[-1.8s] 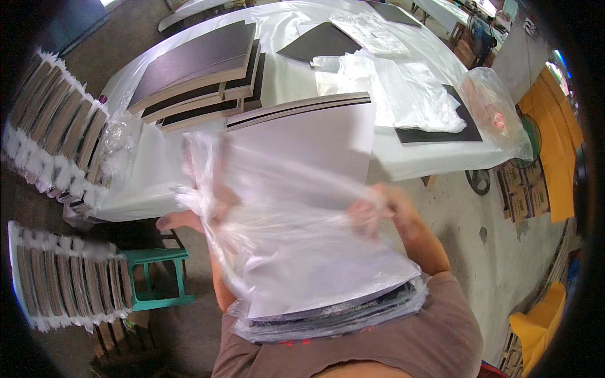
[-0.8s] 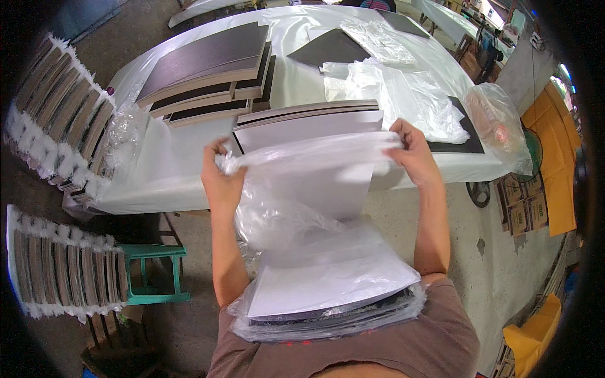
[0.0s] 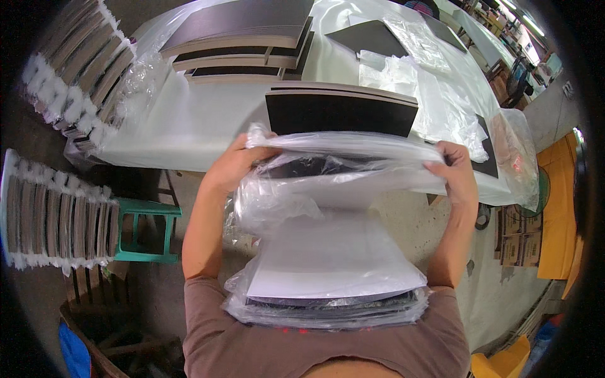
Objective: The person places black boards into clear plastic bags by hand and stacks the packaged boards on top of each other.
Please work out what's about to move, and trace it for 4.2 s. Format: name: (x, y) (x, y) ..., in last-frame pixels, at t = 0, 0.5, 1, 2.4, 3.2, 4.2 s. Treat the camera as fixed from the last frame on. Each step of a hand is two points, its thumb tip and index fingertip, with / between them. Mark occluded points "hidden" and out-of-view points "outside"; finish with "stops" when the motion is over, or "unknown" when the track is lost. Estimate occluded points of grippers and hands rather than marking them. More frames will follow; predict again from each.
bunch of clear plastic bags: (265, 200) (266, 216) (220, 189) (198, 164) (320, 176) (298, 191)
black board with white back: (336, 175) (325, 260) (335, 268) stops
clear plastic bag: (340, 161) (327, 264) (335, 271) stops
clear plastic bag: hidden hidden hidden (338, 179) (365, 174) (348, 185)
left hand: (271, 145)/(275, 139) (282, 203)/(280, 199) (176, 143)/(189, 136) (189, 121)/(185, 121) (346, 140)/(344, 139) (274, 122)/(292, 120)
right hand: (427, 169)/(427, 151) (372, 210)/(369, 208) (392, 201)/(392, 184) (394, 123)/(393, 131) (367, 130)/(369, 121) (420, 232)/(393, 216)

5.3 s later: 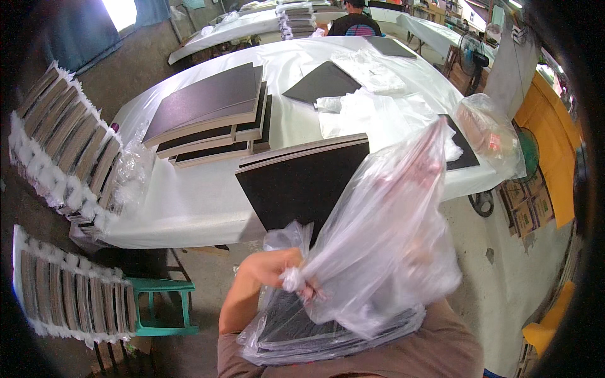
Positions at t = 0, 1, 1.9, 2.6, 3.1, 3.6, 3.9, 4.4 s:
bunch of clear plastic bags: (291, 255) (277, 240) (262, 256) (220, 266) (266, 218) (297, 217) (300, 221) (283, 243)
black board with white back: (304, 194) (309, 209) (332, 265) (329, 300) stops
clear plastic bag: (383, 232) (308, 200) (334, 265) (328, 304) stops
left hand: (290, 291)/(310, 268) (240, 224)/(239, 200) (277, 260)/(276, 257) (174, 234)/(168, 221) (250, 201)/(258, 164) (307, 205)/(305, 193) (281, 192)/(301, 185) (237, 200)/(246, 208)
right hand: (390, 194)/(377, 166) (369, 179)/(373, 149) (367, 244)/(362, 240) (375, 249)/(375, 232) (285, 214)/(289, 198) (312, 188)/(305, 184) (316, 177)/(309, 164) (347, 165)/(343, 163)

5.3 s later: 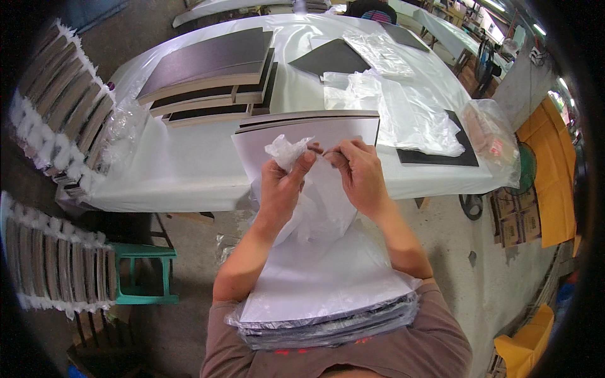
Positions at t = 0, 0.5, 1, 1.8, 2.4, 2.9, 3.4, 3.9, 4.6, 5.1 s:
bunch of clear plastic bags: (291, 170) (288, 182) (210, 174) (227, 228) (260, 197) (240, 220) (250, 226) (254, 223) (241, 203) (280, 195)
black board with white back: (310, 172) (310, 172) (310, 172) (310, 172) (307, 179) (314, 201) (321, 280) (323, 282) stops
clear plastic bag: (321, 198) (330, 187) (294, 207) (311, 196) (307, 154) (317, 202) (324, 285) stops
left hand: (312, 154)/(315, 150) (319, 176)/(316, 165) (203, 164)/(225, 149) (230, 201)/(231, 174) (228, 167)/(228, 136) (246, 193)/(250, 188) (261, 229)/(261, 223) (268, 235)/(270, 232) (191, 156)/(220, 121) (279, 165)/(287, 163)
right hand: (331, 154)/(338, 152) (366, 134)/(342, 138) (399, 251)/(347, 231) (383, 243)/(358, 215) (379, 142)/(379, 113) (395, 196)/(391, 173) (360, 216)/(357, 215) (351, 223)/(353, 221) (291, 212)/(288, 168) (318, 147)/(316, 153)

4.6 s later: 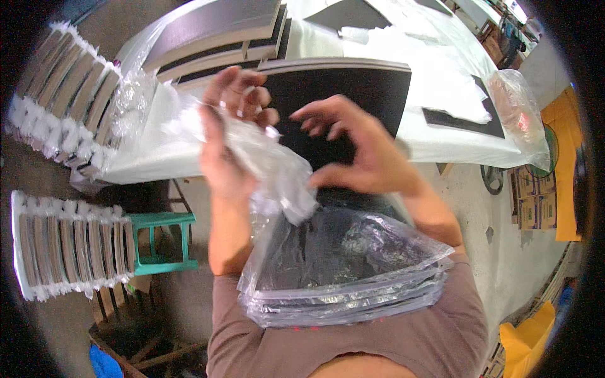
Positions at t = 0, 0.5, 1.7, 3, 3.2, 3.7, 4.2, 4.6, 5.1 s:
bunch of clear plastic bags: (255, 161) (300, 152) (301, 135) (305, 139) (292, 131) (292, 195) (251, 193) (268, 172) (259, 173)
black board with white back: (331, 123) (331, 123) (331, 123) (331, 123) (331, 123) (331, 123) (331, 123) (331, 123) (346, 149)
clear plastic bag: hidden (333, 120) (355, 141) (357, 124) (352, 137) (404, 155) (372, 155) (332, 125) (351, 141)
left hand: (196, 111)/(229, 72) (298, 119)/(307, 117) (313, 98)/(316, 96) (334, 109)/(331, 109) (301, 104)/(316, 108) (240, 182)/(284, 157) (236, 176)/(261, 163) (252, 139)/(251, 105) (254, 149)/(251, 132)
right hand: (312, 169)/(308, 121) (342, 99)/(339, 106) (361, 103)/(365, 101) (374, 121)/(352, 107) (385, 146)/(370, 137) (410, 195)/(378, 161) (402, 198)/(376, 143) (403, 132)/(406, 95) (426, 143)/(427, 115)

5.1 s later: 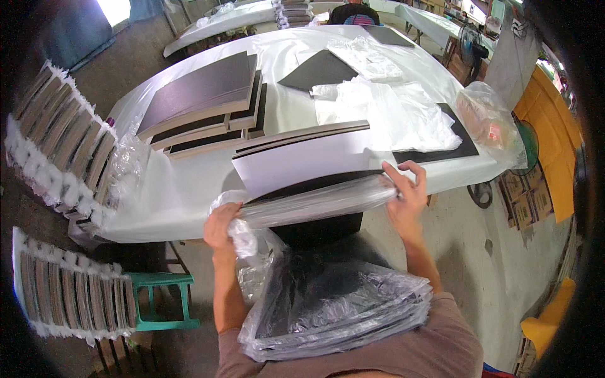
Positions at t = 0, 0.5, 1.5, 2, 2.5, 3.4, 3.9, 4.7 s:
bunch of clear plastic bags: (248, 236) (257, 238) (227, 204) (305, 207) (303, 217) (254, 225) (207, 214) (247, 206)
black board with white back: (314, 210) (326, 241) (331, 293) stops
clear plastic bag: (317, 203) (331, 241) (334, 298) stops
clear plastic bag: hidden hidden hidden hidden hidden (306, 182) (328, 212) (322, 219)
left hand: (241, 215)/(237, 201) (265, 241)/(268, 233) (185, 190)/(230, 162) (307, 198)/(307, 187) (283, 194)/(284, 189) (172, 218)/(184, 212) (204, 174)/(191, 183) (310, 182)/(298, 182)
right hand: (394, 186)/(388, 162) (389, 226)/(378, 210) (321, 212)/(315, 188) (310, 177)/(315, 171) (311, 171)/(310, 168) (393, 135)/(388, 133) (363, 152)/(363, 143) (320, 177)/(326, 153)

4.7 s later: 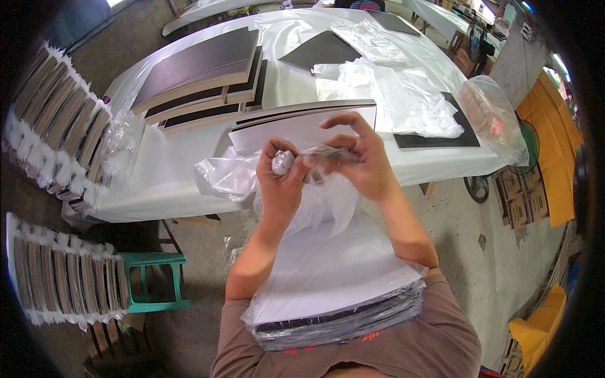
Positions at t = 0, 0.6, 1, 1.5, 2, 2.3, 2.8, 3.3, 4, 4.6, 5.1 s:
bunch of clear plastic bags: (241, 178) (250, 181) (252, 189) (292, 216) (250, 204) (229, 216) (217, 225) (260, 207) (259, 230) (252, 224) (254, 195)
black board with white back: (307, 163) (307, 163) (307, 163) (307, 163) (307, 163) (307, 163) (307, 163) (311, 164) (327, 217) (330, 270) (319, 275)
clear plastic bag: (321, 194) (334, 194) (329, 200) (349, 191) (270, 219) (265, 221) (291, 197) (309, 150) (330, 218) (331, 275) (321, 279)
left hand: (310, 153)/(297, 153) (335, 171)/(321, 147) (331, 168)/(324, 152) (310, 233)/(322, 217) (183, 210)/(199, 200) (245, 236)/(256, 227) (205, 199)/(205, 184) (231, 165)/(228, 131) (280, 220)/(280, 209) (248, 221)/(249, 224) (230, 140)/(258, 107)
right hand: (321, 149)/(328, 124) (340, 146)/(349, 103) (335, 145)/(333, 148) (374, 120)/(363, 124) (343, 235)/(327, 224) (335, 285)/(304, 282) (394, 202)/(354, 179) (381, 136)/(375, 105) (386, 199)/(376, 188) (360, 216)/(364, 212) (289, 192)/(285, 131)

